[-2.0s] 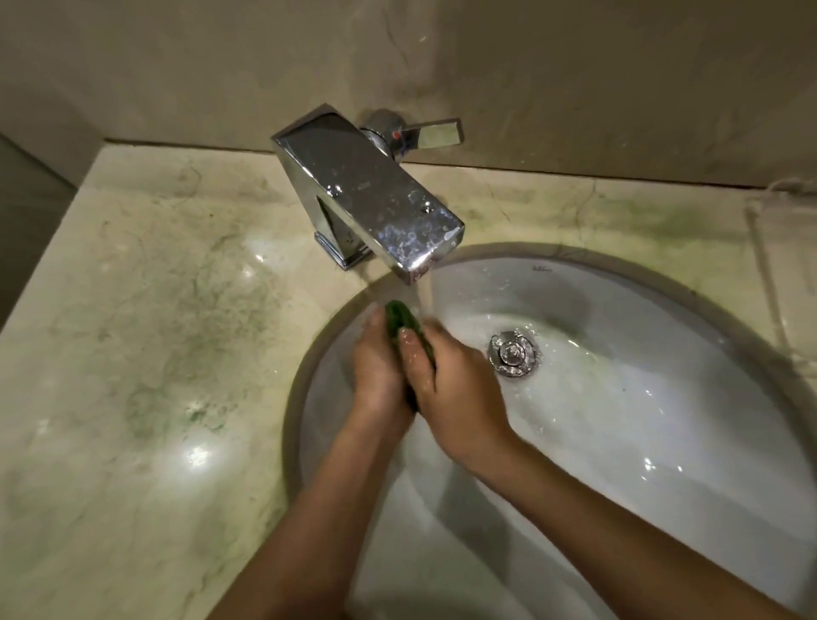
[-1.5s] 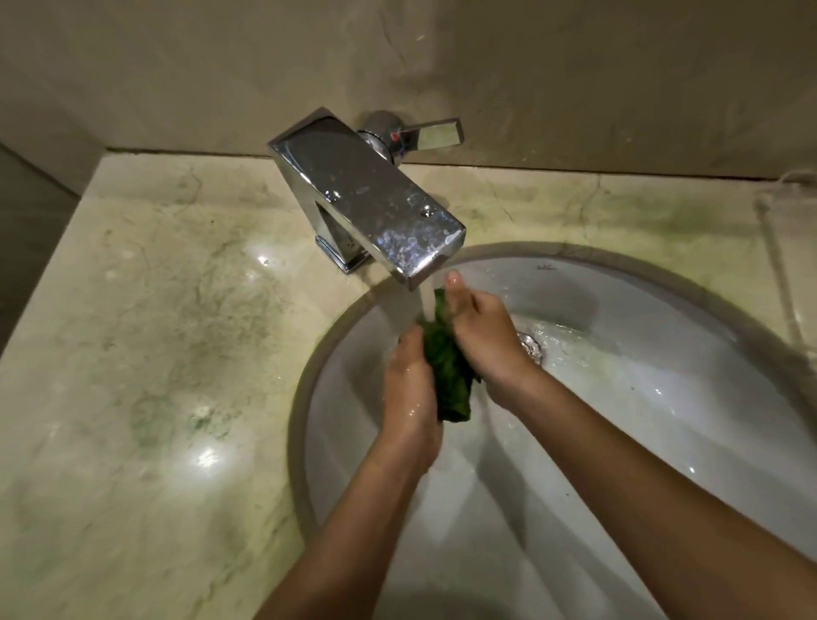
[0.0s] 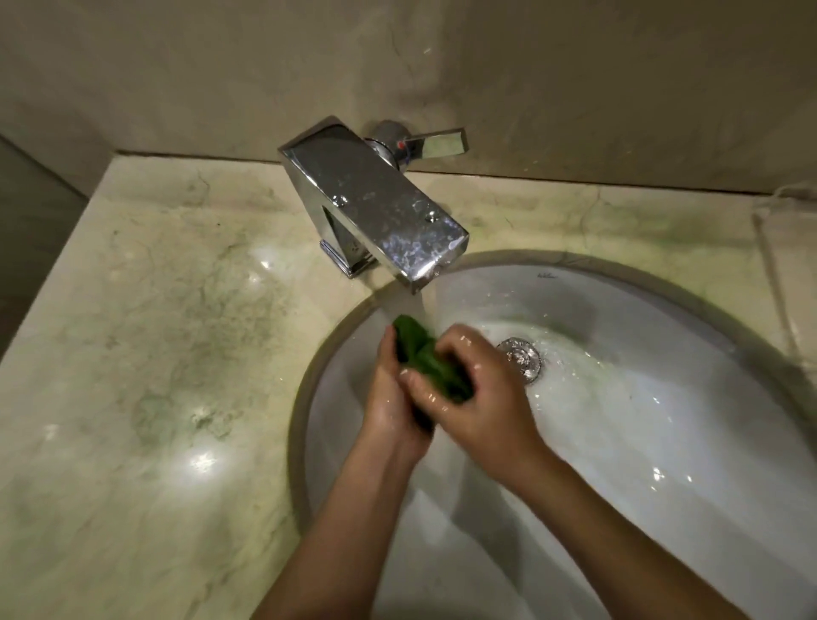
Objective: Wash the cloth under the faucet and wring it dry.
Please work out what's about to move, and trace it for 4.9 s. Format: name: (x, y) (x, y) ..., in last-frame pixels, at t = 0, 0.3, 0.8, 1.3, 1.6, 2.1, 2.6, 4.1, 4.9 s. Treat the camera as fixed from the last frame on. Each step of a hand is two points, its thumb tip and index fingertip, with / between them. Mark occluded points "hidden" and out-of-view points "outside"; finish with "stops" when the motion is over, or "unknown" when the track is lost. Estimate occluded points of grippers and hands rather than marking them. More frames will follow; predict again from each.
green cloth: (429, 364) (421, 351) (443, 382) (454, 369) (453, 364) (413, 363) (441, 366) (462, 332) (431, 343)
left hand: (400, 323)/(449, 339) (402, 307)/(436, 319) (428, 326)/(469, 334) (401, 328)/(439, 327) (426, 313)/(472, 333) (405, 318)/(439, 339) (435, 344)/(418, 320) (474, 371)/(447, 332) (397, 305)/(433, 316)
right hand: (406, 370)/(437, 374) (432, 306)/(435, 331) (451, 280)/(445, 319) (495, 295)/(453, 314) (465, 270)/(477, 293) (413, 308)/(423, 328) (475, 347)/(472, 314) (472, 326)/(459, 289) (435, 280)/(452, 319)

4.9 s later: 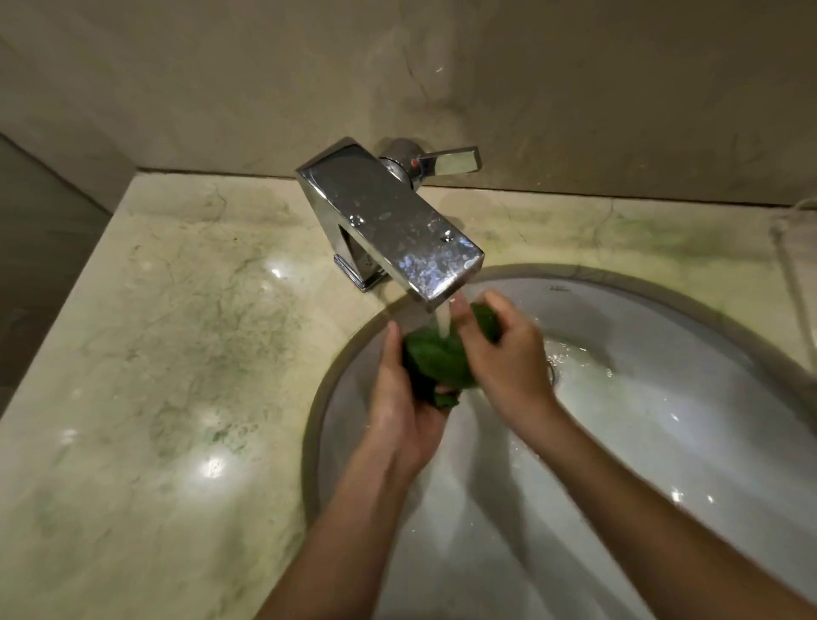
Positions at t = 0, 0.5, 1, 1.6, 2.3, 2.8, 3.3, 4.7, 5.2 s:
green cloth: (444, 357) (458, 375) (419, 363) (422, 370) (450, 367) (472, 335) (500, 377) (567, 431) (575, 420)
chrome faucet handle: (451, 161) (451, 161) (451, 161) (451, 161) (451, 161) (449, 162) (443, 177) stops
left hand: (410, 319)/(446, 330) (439, 336)/(461, 351) (422, 326)/(441, 345) (423, 319)/(444, 333) (423, 331)/(453, 351) (434, 298)/(457, 324) (474, 317)/(508, 360) (547, 399)/(554, 404) (592, 454)/(575, 440)
right hand: (448, 295)/(466, 333) (461, 284)/(458, 332) (427, 322)/(428, 344) (435, 314)/(435, 341) (463, 291)/(477, 344) (495, 185)/(465, 140) (531, 330)/(535, 225) (572, 455)/(594, 434) (596, 367)/(593, 391)

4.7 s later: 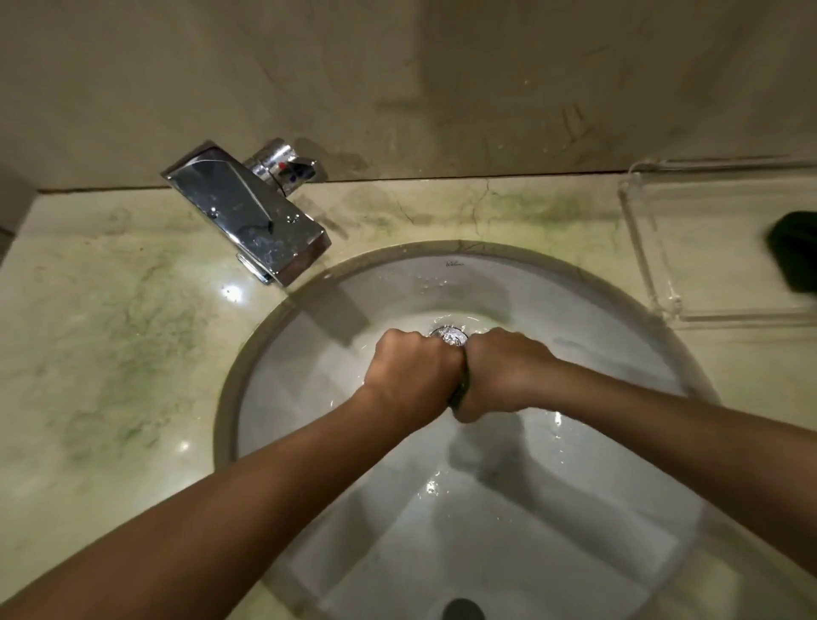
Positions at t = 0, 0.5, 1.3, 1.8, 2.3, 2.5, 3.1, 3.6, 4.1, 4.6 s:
green cloth: (460, 387) (464, 376) (464, 406) (454, 385) (462, 392) (464, 392) (477, 415) (465, 388) (469, 385) (482, 397)
left hand: (444, 362)/(449, 365) (482, 404)/(459, 392) (428, 375)/(441, 356) (457, 391)/(437, 398) (474, 430)/(453, 418) (478, 417)/(455, 421) (449, 421)/(433, 407) (482, 432)/(457, 420) (498, 430)/(461, 417) (454, 404)/(465, 375)
right hand: (466, 408)/(477, 385) (479, 327)/(479, 349) (458, 429)/(441, 426) (469, 375)/(461, 367) (482, 362)/(481, 369) (476, 396)/(470, 376) (466, 471)/(489, 442) (479, 355)/(489, 370) (471, 348)/(480, 360) (495, 444)/(467, 415)

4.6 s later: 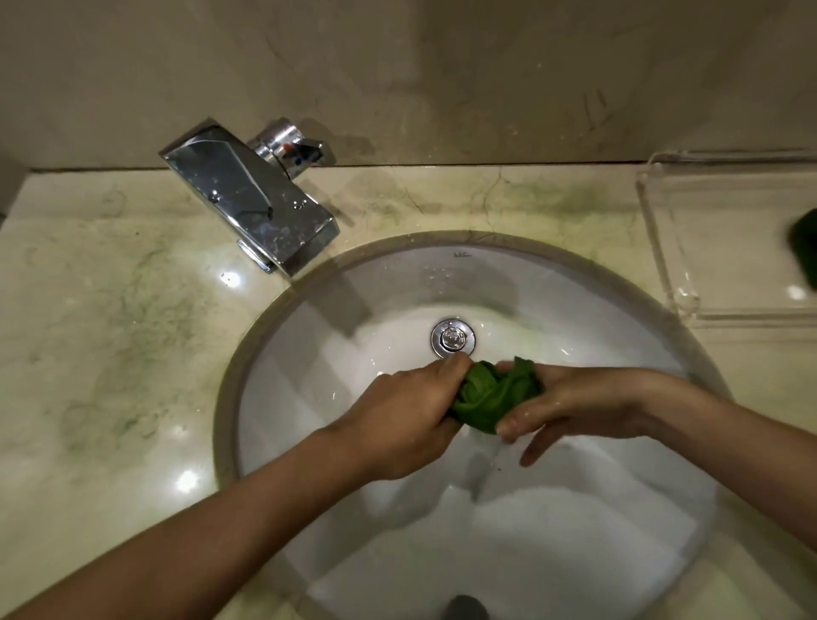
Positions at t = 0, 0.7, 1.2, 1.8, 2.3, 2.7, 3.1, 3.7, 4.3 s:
green cloth: (492, 394) (481, 425) (472, 385) (466, 394) (472, 381) (449, 330) (489, 329) (489, 331) (510, 358)
left hand: (462, 399)/(474, 371) (501, 480)/(476, 450) (499, 423)/(474, 429) (484, 380)/(439, 337) (440, 346)/(449, 337) (413, 329)/(432, 315) (405, 337)/(433, 299) (438, 320)/(435, 309) (495, 389)/(469, 300)
right hand: (507, 444)/(475, 411) (499, 385)/(504, 398) (491, 356)/(480, 367) (486, 369)/(471, 358) (549, 325)/(500, 340) (477, 345)/(484, 257) (487, 351)/(488, 292) (523, 282)/(508, 291) (521, 323)/(483, 287)

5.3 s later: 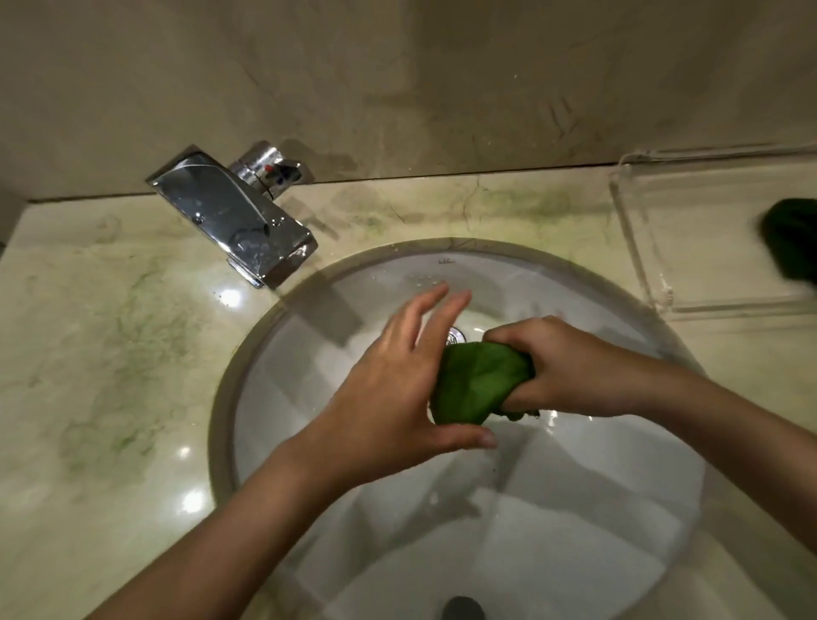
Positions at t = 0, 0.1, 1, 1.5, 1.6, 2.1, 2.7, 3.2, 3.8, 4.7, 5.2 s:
green cloth: (481, 380) (483, 383) (471, 378) (486, 403) (493, 394) (506, 433) (477, 393) (479, 389) (475, 377) (474, 375) (715, 234)
left hand: (502, 439)/(471, 289) (486, 438)/(484, 318) (462, 379)/(450, 368) (532, 437)/(497, 416) (527, 436)/(501, 418) (419, 388)/(444, 369) (491, 435)/(469, 414) (510, 430)/(475, 415) (462, 381)/(454, 348) (466, 360)/(454, 342) (535, 288)/(509, 259)
right hand: (494, 402)/(494, 387) (489, 408)/(478, 389) (483, 379)/(488, 368) (479, 331)/(493, 354) (492, 336)/(497, 355) (473, 446)/(459, 446) (518, 385)/(505, 379) (493, 348)/(504, 366) (463, 403)/(456, 367) (498, 344)/(492, 328) (759, 175)/(738, 157)

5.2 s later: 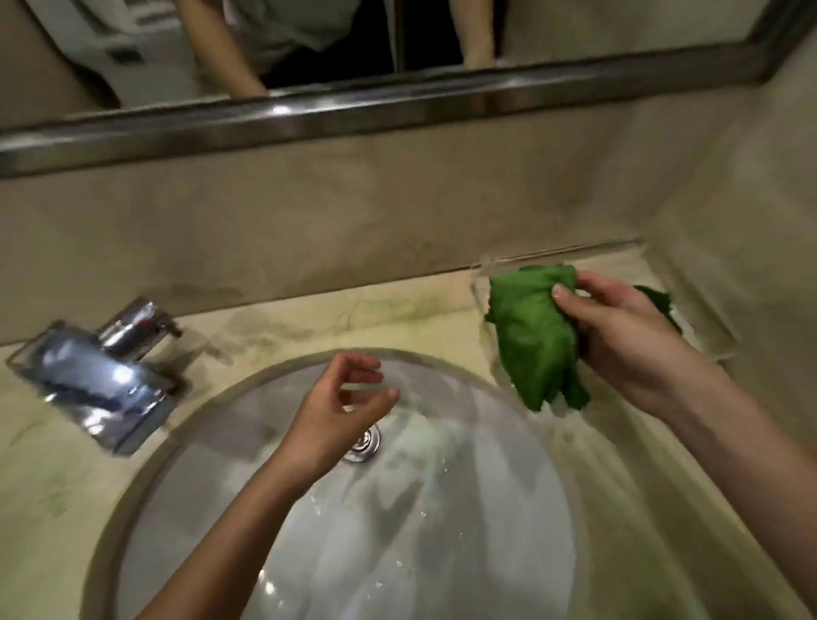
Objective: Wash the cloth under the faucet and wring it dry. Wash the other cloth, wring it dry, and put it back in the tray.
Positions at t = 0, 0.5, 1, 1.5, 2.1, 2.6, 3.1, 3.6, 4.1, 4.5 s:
dark green cloth: (656, 304) (656, 304) (620, 315) (368, 426) (240, 472) (267, 434) (257, 443) (270, 455) (254, 457) (270, 446)
left hand: (402, 394)/(381, 369) (407, 358)/(395, 336) (393, 388)/(381, 365) (315, 438)/(333, 423) (194, 473)/(190, 450) (203, 433)/(207, 409) (189, 424)/(206, 437) (225, 423)/(233, 433) (226, 441)/(242, 448) (204, 420)/(236, 432)
right hand: (550, 289)/(537, 274) (532, 288)/(551, 265) (643, 323)/(634, 292) (368, 451)/(348, 410) (196, 341)/(200, 326) (225, 310)/(223, 315) (219, 390)/(245, 427) (223, 391)/(240, 416) (198, 402)/(209, 419) (216, 383)/(223, 422)

